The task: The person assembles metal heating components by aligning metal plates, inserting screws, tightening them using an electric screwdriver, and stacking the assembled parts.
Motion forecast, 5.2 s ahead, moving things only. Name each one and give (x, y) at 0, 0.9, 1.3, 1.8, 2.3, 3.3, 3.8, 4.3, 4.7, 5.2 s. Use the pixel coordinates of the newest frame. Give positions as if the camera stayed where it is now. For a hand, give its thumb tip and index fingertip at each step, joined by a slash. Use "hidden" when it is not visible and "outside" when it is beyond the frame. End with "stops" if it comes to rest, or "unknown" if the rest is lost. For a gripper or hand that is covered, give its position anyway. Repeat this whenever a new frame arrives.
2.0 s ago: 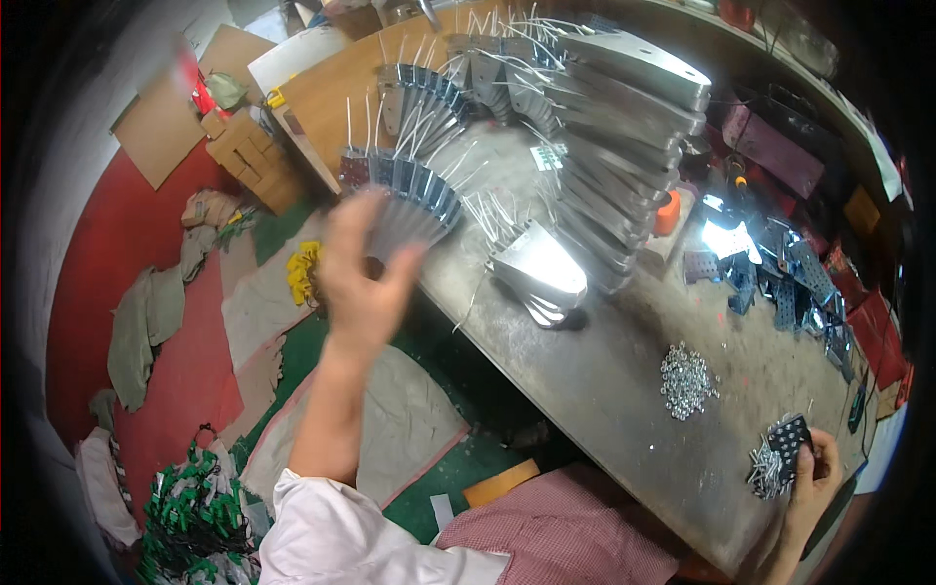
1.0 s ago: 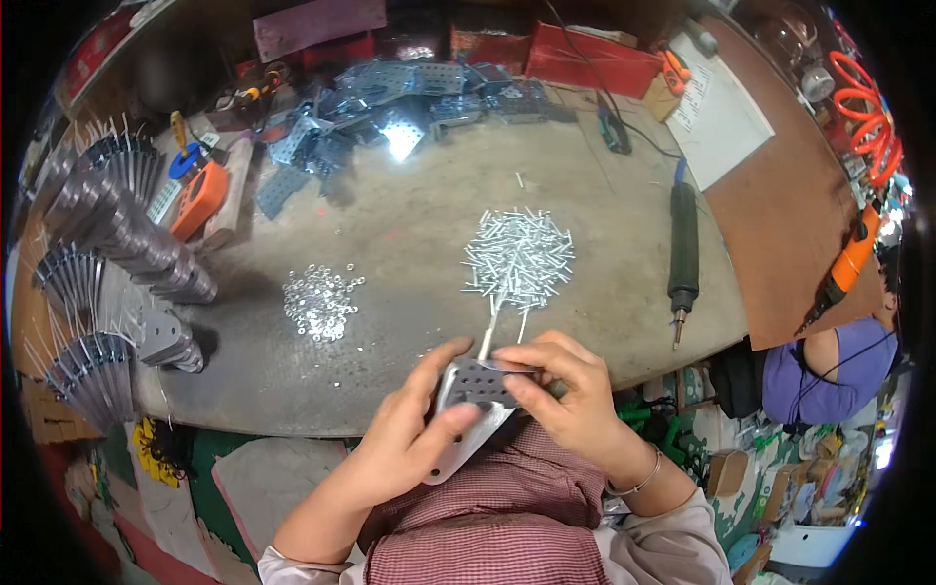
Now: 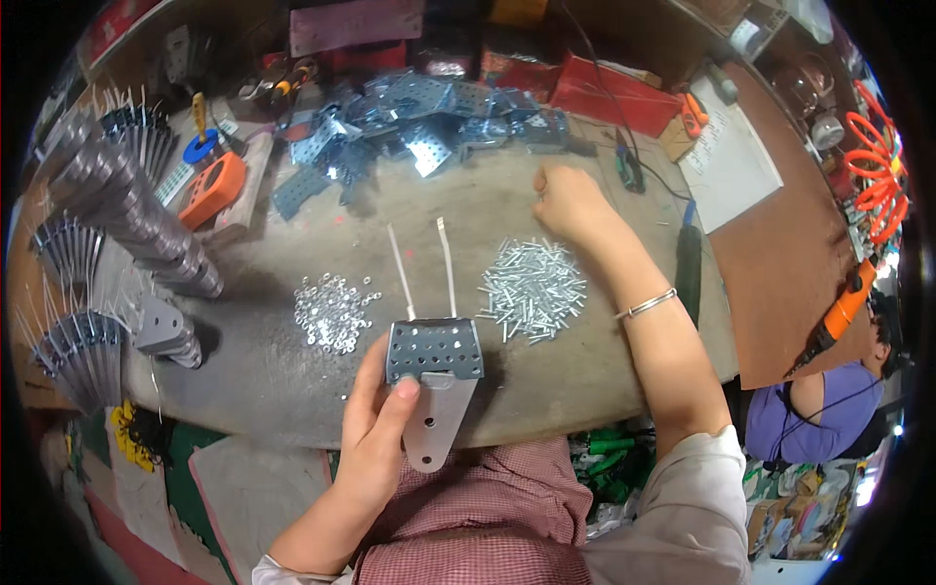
triangular metal heating plate with white wires: (436, 405) (465, 400) (474, 419) (482, 390) (458, 397) (469, 389) (461, 382) (448, 410) stops
perforated metal bracket: (434, 350) (438, 344) (449, 331) (485, 338) (466, 349) (469, 335) (454, 343) (440, 356) stops
perforated metal bracket: hidden hidden hidden (343, 172) (442, 380) (427, 350) (431, 349) (426, 357) stops
dark green electric screwdriver: (687, 271) (687, 271) (687, 271) (687, 271) (687, 271) (687, 271) (687, 271) (687, 271) (701, 281) (599, 334)
small silver screw: hidden (492, 369) (417, 378) hidden hidden hidden hidden hidden hidden (457, 379)
left hand: (410, 376)/(401, 330) (415, 376)/(420, 349) (439, 407)/(423, 352) (355, 185)/(333, 187) (409, 418)/(431, 375) (397, 331)/(390, 324) (442, 403)/(416, 360) (449, 421)/(420, 380) (451, 417)/(420, 371) (452, 418)/(421, 372)
right hand: (539, 202)/(541, 186) (490, 381)/(479, 361) (435, 390)/(427, 373) (459, 416)/(504, 337) (449, 423)/(490, 346) (450, 417)/(485, 338) (438, 425)/(468, 347) (640, 330)/(673, 271) (701, 293)/(690, 267) (663, 296)/(634, 279)

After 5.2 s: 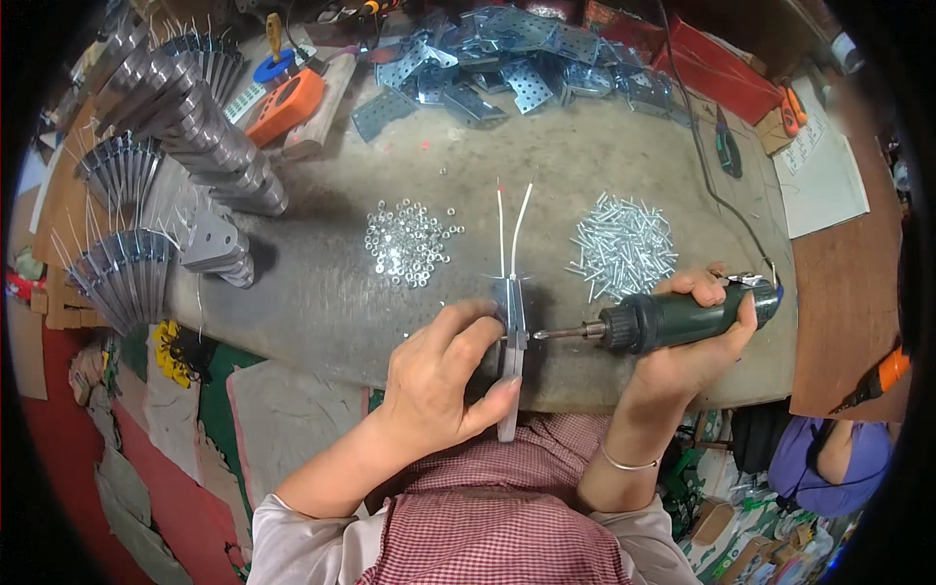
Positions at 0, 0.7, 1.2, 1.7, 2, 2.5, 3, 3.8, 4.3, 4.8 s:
triangular metal heating plate with white wires: (512, 366) (516, 364) (524, 359) (523, 356) (520, 360) (514, 363) (505, 367) (495, 375) (496, 373) (513, 334)
perforated metal bracket: (522, 310) (528, 309) (538, 306) (535, 300) (532, 304) (523, 314) (512, 316) (493, 317) (500, 314) (532, 392)
perforated metal bracket: (503, 307) (507, 308) (514, 307) (514, 301) (511, 303) (503, 312) (500, 315) (476, 319) (480, 317) (514, 393)
small silver screw: (532, 336) (535, 339) (539, 334) (540, 330) (539, 332) (527, 343) (517, 355) hidden hidden hidden
left hand: (517, 379)/(496, 323) (514, 382)/(499, 321) (367, 335)/(370, 305) (372, 325)/(372, 310) (417, 332)/(422, 320) (489, 354)/(487, 344) (488, 355)/(485, 348) (492, 374)/(460, 320) (496, 374)/(466, 320) (422, 362)/(426, 336)
right hand: (751, 294)/(726, 267) (741, 292)/(715, 268) (740, 288)/(713, 263) (738, 286)/(711, 262) (740, 292)/(713, 266) (741, 292)/(711, 272) (744, 311)/(723, 295) (731, 303)/(704, 285) (730, 297)/(702, 281) (737, 306)/(711, 277)

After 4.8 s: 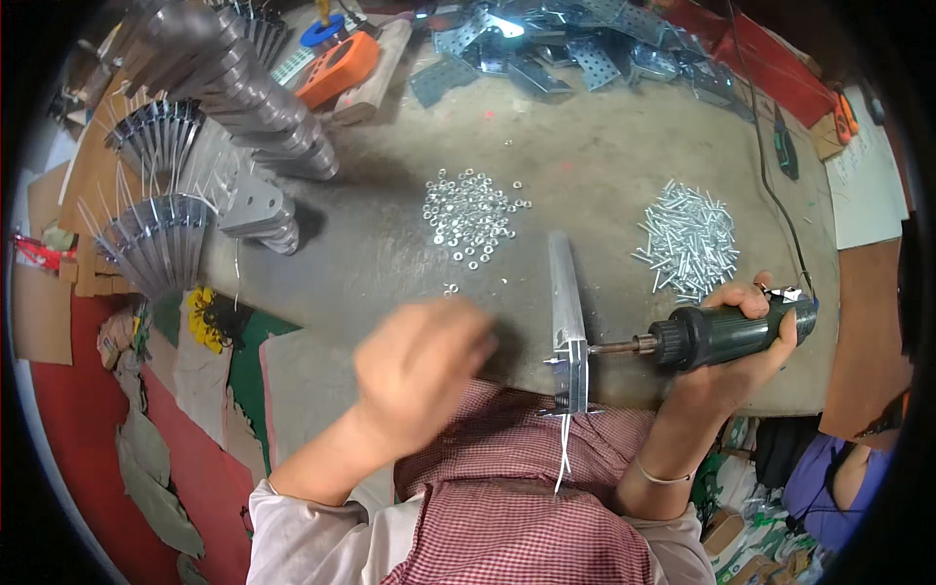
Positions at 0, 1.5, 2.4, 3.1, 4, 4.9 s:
triangular metal heating plate with white wires: (567, 319) (572, 313) (424, 282) (126, 275) (144, 217) (161, 133)
perforated metal bracket: (582, 380) (582, 382) (411, 206) (100, 264) (120, 209) (143, 122)
fanned stack of assembled heating plates: (155, 241) (155, 241) (155, 241) (155, 241) (164, 201) (182, 122)
left hand: (477, 343)/(485, 315) (545, 365)/(547, 354) (394, 296)/(486, 250) (151, 282)/(108, 267) (135, 244)/(166, 219) (152, 154)/(184, 143)
right hand: (790, 310)/(767, 277) (793, 316)/(768, 292) (734, 132)/(745, 114) (769, 148)/(764, 144) (670, 317)/(672, 319) (663, 327)/(662, 330)

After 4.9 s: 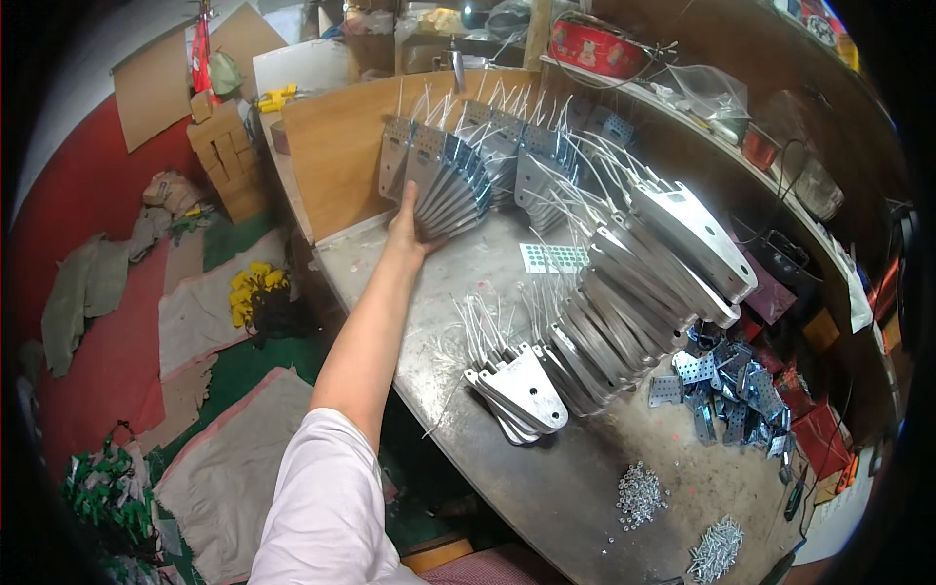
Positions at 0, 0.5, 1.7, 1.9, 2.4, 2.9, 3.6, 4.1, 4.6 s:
triangular metal heating plate with white wires: (526, 386) (526, 386) (526, 386) (526, 386) (535, 403) outside (626, 582) outside outside
perforated metal bracket: (669, 584) outside outside outside outside outside (654, 558) (670, 562) (672, 566)
left hand: (411, 180)/(424, 195) (411, 179)/(424, 196) (525, 255)/(532, 238) (481, 234)/(498, 216) (527, 443)/(569, 422) outside/(650, 575) (639, 572)/(651, 549) (661, 572)/(662, 553) (658, 575)/(664, 560)
right hand: outside outside outside outside outside outside (705, 564)/(722, 550) outside outside

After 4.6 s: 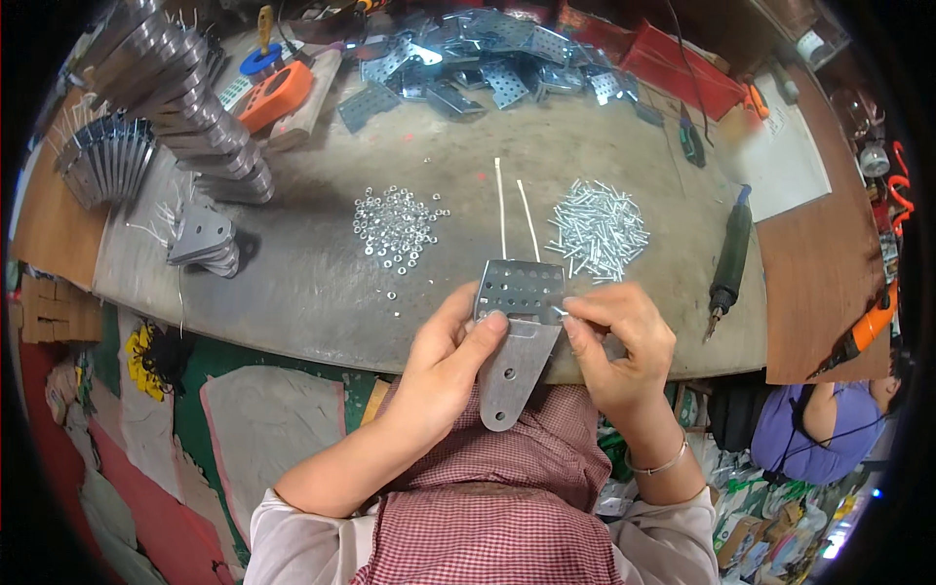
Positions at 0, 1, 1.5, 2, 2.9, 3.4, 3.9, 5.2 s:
triangular metal heating plate with white wires: (512, 358) (523, 365) (525, 371) (522, 359) (529, 329) (523, 328) (525, 321) (507, 338)
perforated metal bracket: (522, 290) (528, 291) (538, 290) (534, 277) (543, 279) (536, 285) (537, 281) (518, 280)
perforated metal bracket: hidden hidden hidden hidden hidden (436, 112) (424, 133) (446, 148)
small silver screw: (560, 310) (559, 320) (504, 320) (514, 299) hidden hidden hidden hidden
left hand: (499, 313)/(510, 287) (509, 323)/(517, 299) (518, 354)/(515, 292) (520, 339)/(513, 280) (407, 68)/(399, 28) (437, 138)/(447, 103) (426, 156)/(427, 106) (444, 264)/(449, 253)
right hand: (573, 322)/(574, 306) (566, 324)/(575, 301) (517, 351)/(507, 320) (539, 317)/(536, 296) (510, 361)/(557, 279) (515, 356)/(554, 279) (517, 350)/(552, 276) (493, 357)/(535, 277)

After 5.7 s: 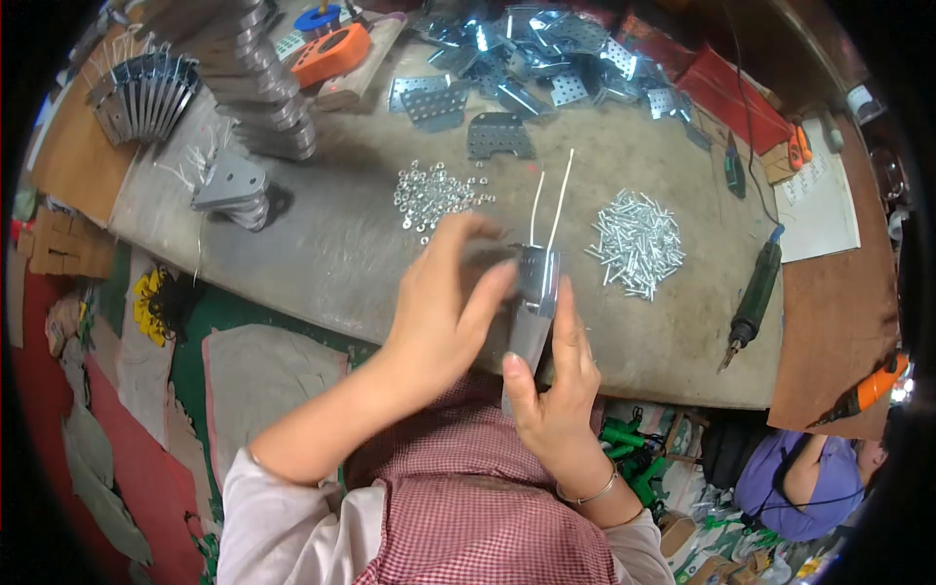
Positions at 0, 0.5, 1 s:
dark green electric screwdriver: (755, 294) (759, 284) (786, 305)
left hand: (508, 275)/(494, 239) (536, 355)/(529, 300) (419, 293)/(419, 266)
right hand: (509, 355)/(567, 279) (750, 308)/(775, 281) (790, 307)/(784, 286)

